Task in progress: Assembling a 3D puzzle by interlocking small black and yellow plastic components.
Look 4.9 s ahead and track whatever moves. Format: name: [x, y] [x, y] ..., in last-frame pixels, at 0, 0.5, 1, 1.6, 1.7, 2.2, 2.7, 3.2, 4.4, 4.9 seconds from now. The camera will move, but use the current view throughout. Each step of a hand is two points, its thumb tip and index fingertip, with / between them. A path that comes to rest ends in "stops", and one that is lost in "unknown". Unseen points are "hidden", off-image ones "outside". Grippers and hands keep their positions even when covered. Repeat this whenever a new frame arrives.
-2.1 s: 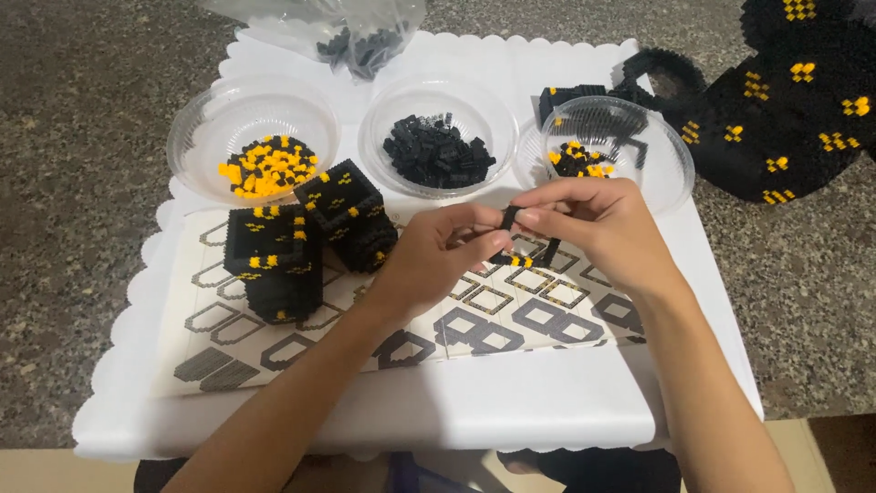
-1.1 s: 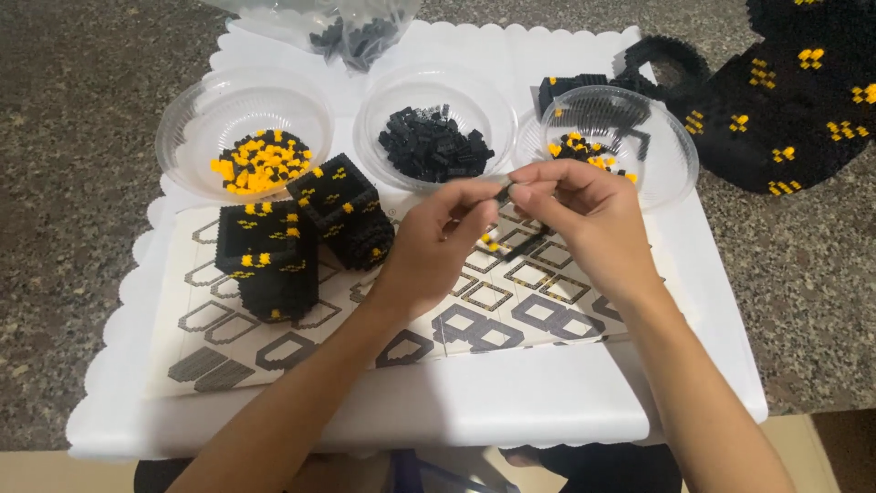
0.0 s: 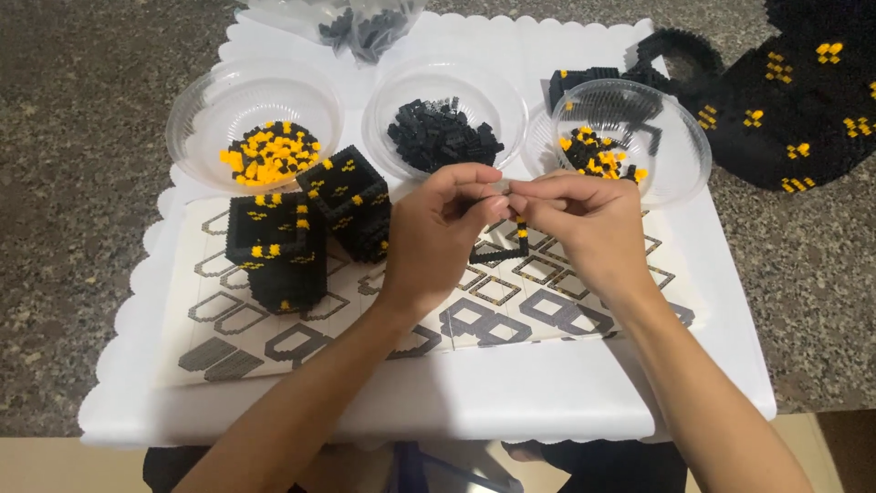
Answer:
left hand: [503, 200]/[497, 180] [505, 192]/[508, 180] [500, 191]/[502, 183] [502, 187]/[505, 176] [499, 188]/[502, 177] [501, 186]/[505, 180] [514, 202]/[512, 188] [517, 204]/[523, 189] [481, 194]/[500, 182] [490, 194]/[501, 179]
right hand: [515, 206]/[511, 186] [519, 195]/[511, 174] [513, 201]/[511, 164] [528, 195]/[510, 173] [526, 194]/[511, 171] [521, 194]/[511, 168] [529, 204]/[514, 179] [537, 202]/[519, 174] [515, 207]/[502, 174] [528, 190]/[516, 172]

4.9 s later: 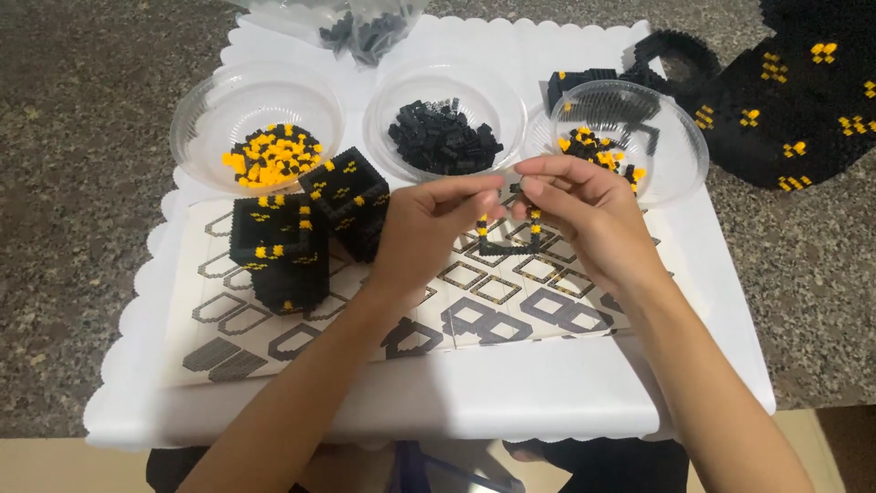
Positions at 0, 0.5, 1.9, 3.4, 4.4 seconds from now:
black and yellow brick frame: [509, 229] [523, 226] [497, 248] [502, 252] [495, 247]
small black brick: [515, 188] [528, 176] [504, 210] hidden [509, 205]
left hand: [490, 194]/[501, 179] [505, 211]/[509, 170] [490, 197]/[499, 192] [506, 224]/[516, 216] [495, 209]/[503, 200]
right hand: [528, 190]/[516, 172] [542, 181]/[534, 164] [516, 217]/[510, 194] [517, 220]/[497, 199] [510, 220]/[526, 188]

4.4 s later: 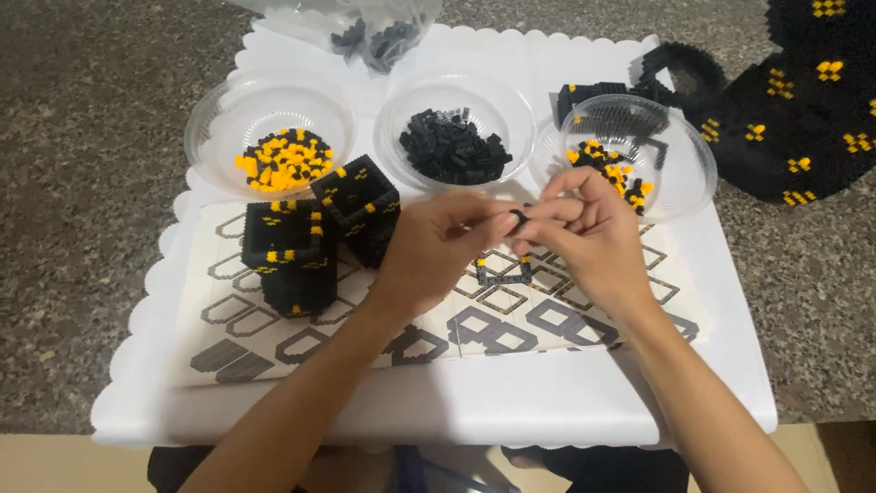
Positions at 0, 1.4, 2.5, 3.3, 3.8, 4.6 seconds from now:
black and yellow brick frame: [504, 257] [501, 262] [483, 254] [491, 255] stops
small black brick: [519, 216] [515, 230] [451, 271] hidden hidden hidden
left hand: [506, 220]/[513, 211] [502, 230]/[508, 228] [486, 191]/[488, 185] [499, 207]/[509, 197] [500, 219]/[504, 212] [506, 220]/[507, 214]
right hand: [519, 231]/[535, 199] [509, 241]/[502, 251] [463, 264]/[467, 234] [525, 232]/[509, 219] [523, 229]/[512, 208] [523, 228]/[514, 207]

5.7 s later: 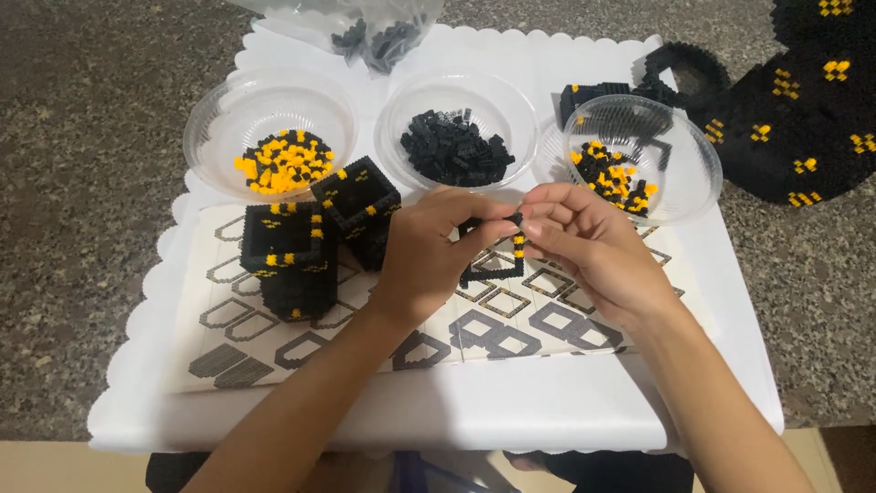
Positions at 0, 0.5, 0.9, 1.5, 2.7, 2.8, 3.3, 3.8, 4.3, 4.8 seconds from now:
black and yellow brick frame: [494, 252] [494, 252] [494, 251] [517, 257] [534, 279] [535, 280] [534, 278] [533, 279] [520, 281] [520, 281]
small white plastic hammer: hidden hidden hidden hidden [535, 244] [518, 250] [512, 252] [514, 234] [484, 222] [483, 219]
left hand: [513, 222]/[509, 213] [512, 224]/[504, 216] [516, 225]/[508, 220] [525, 231]/[523, 221] [507, 250]/[507, 259] [489, 247]/[491, 262] [485, 257]/[486, 261] [485, 238]/[490, 232] [484, 233]/[488, 231] [469, 249]/[487, 247]
right hand: [532, 231]/[521, 205] [531, 233]/[522, 203] [528, 233]/[520, 206] [545, 237]/[541, 188] [549, 300]/[532, 250] [544, 302]/[523, 245] [545, 302]/[527, 248] [544, 301]/[522, 246] [632, 161]/[628, 155] [632, 168]/[628, 164]

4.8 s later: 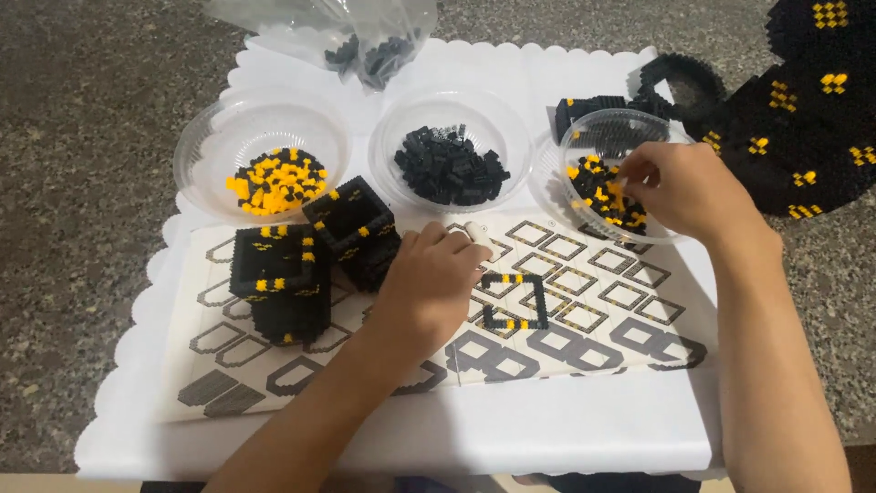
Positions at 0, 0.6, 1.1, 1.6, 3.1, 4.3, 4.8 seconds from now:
black and yellow brick frame: [515, 301] [515, 301] [510, 306] [501, 268] [487, 257] [487, 257] [520, 293]
tiny yellow brick: hidden [499, 240] [489, 234] [480, 227] [484, 229] [489, 225] [509, 267]
left hand: [463, 269]/[481, 267] [502, 249]/[499, 235] [475, 210]/[481, 214] [485, 230]/[489, 219] [486, 234]/[482, 214] [487, 229]/[483, 211] [494, 225]/[487, 222]
right hand: [627, 184]/[622, 180] [497, 256]/[501, 234] [508, 287]/[501, 277] [512, 250]/[501, 234] [512, 248]/[503, 203] [514, 247]/[503, 203] [536, 272]/[516, 245]

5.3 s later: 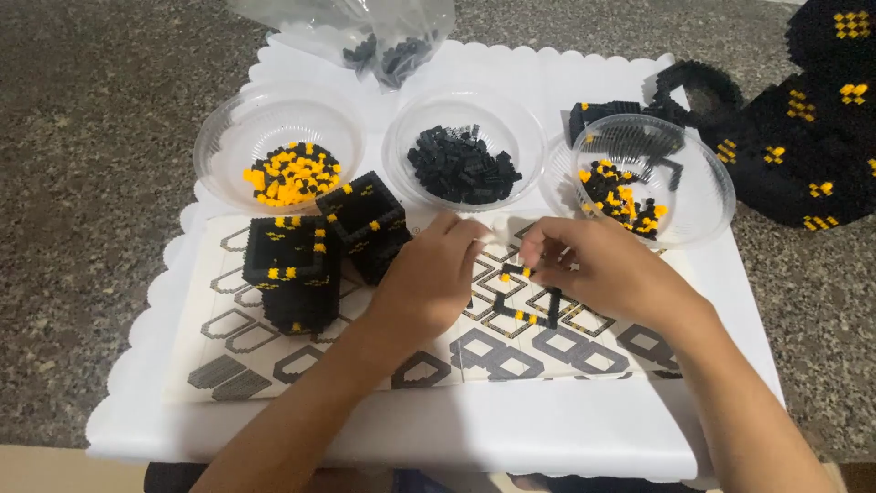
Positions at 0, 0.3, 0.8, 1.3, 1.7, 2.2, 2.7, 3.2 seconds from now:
small white plastic hammer: [485, 236] [526, 253] [527, 269] [515, 276] [505, 259] [520, 256] [516, 267] [526, 275]
left hand: [481, 238]/[482, 238] [503, 262]/[507, 259] [507, 267]/[504, 284] [497, 272]/[491, 285] [492, 256]/[484, 267] [500, 258]/[490, 276] [488, 262]/[483, 282] [513, 282]/[490, 299]

